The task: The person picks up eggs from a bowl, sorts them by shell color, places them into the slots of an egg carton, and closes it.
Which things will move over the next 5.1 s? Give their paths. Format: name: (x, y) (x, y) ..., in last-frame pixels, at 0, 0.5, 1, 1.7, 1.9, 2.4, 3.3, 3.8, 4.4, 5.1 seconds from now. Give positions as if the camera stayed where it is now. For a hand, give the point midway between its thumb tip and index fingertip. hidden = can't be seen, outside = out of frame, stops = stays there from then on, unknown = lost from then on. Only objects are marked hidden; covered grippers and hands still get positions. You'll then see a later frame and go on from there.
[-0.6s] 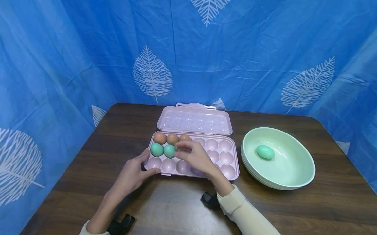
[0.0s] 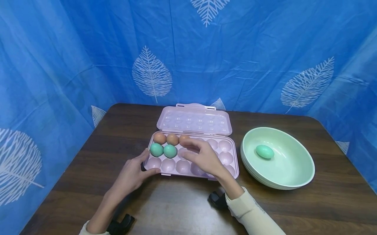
right hand: (182, 148) (191, 145) (198, 145) (208, 144) (217, 142) (225, 142) (242, 142) (256, 141) (262, 141) (260, 146)

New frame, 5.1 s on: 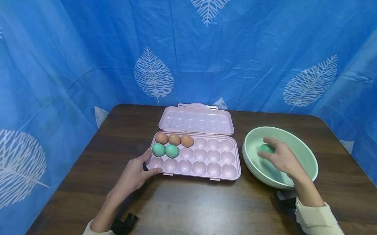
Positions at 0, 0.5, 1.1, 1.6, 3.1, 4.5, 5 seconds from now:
mint green egg: (267, 150) (264, 155) (263, 156) (264, 152) (253, 146) (234, 146) (229, 147)
right hand: (262, 145) (262, 155) (261, 153) (262, 148) (252, 145) (235, 145) (230, 146)

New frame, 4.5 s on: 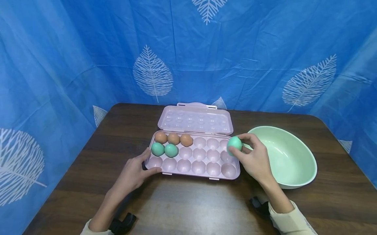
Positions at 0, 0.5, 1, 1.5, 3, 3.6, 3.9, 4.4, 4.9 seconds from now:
mint green egg: (234, 145) (229, 146) (219, 149) (208, 150) (187, 150) (184, 150) stops
right hand: (235, 144) (229, 146) (218, 149) (208, 149) (184, 147) (181, 148) (182, 148) (184, 147) (187, 143)

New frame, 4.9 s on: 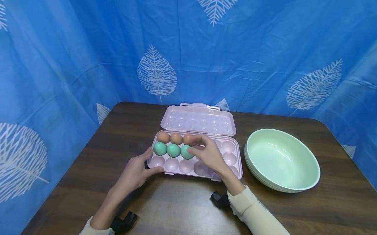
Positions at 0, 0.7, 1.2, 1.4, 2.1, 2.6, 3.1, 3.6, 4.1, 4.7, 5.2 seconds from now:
pink plastic egg carton with hinged lid: (198, 140) (198, 140) (198, 140) (198, 140) (197, 141) (198, 139) (198, 137) (197, 133) (198, 133) (198, 137) (197, 139)
right hand: (191, 144) (221, 108) (230, 107) (233, 110) (231, 115) (239, 108) (239, 105) (239, 96) (244, 98) (248, 100) (244, 107)

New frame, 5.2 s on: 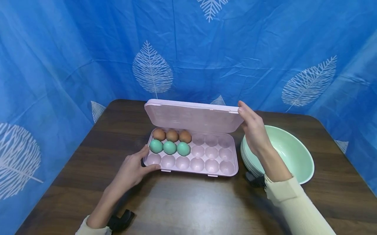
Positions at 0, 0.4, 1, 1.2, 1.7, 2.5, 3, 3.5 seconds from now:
pink plastic egg carton with hinged lid: (194, 136) (192, 142) (190, 148) stops
left hand: (155, 156) (151, 153) (149, 148) (149, 147) (152, 150) (162, 162) stops
right hand: (241, 105) (239, 117) (233, 139) (231, 142) (229, 149) (219, 165) stops

